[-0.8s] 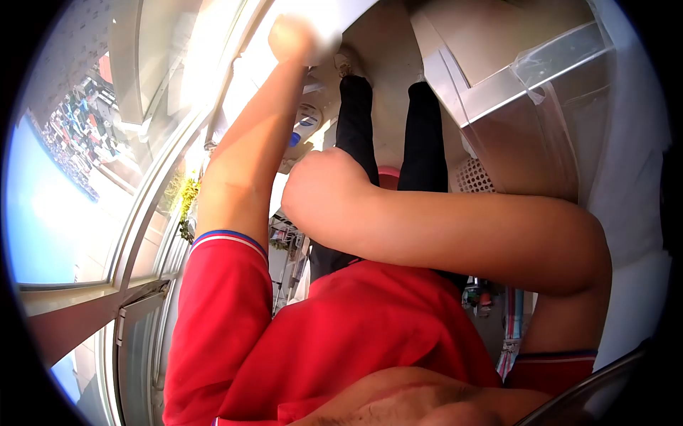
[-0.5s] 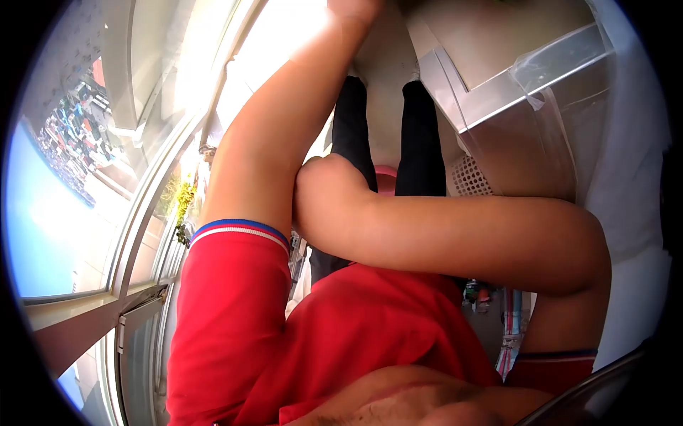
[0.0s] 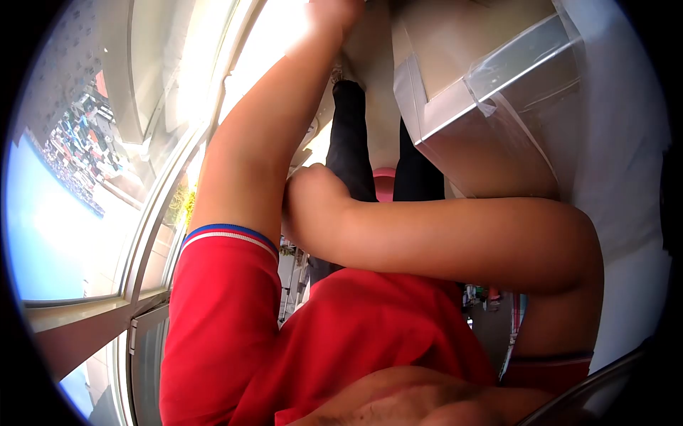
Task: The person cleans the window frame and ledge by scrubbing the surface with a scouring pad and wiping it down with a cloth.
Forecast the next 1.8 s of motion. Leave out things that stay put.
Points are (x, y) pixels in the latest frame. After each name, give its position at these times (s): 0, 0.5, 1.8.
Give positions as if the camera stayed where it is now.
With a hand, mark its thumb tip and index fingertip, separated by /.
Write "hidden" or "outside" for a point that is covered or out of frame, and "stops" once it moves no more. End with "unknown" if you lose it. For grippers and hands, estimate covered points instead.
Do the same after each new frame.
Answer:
left hand: outside outside (341, 2)/(325, 5)

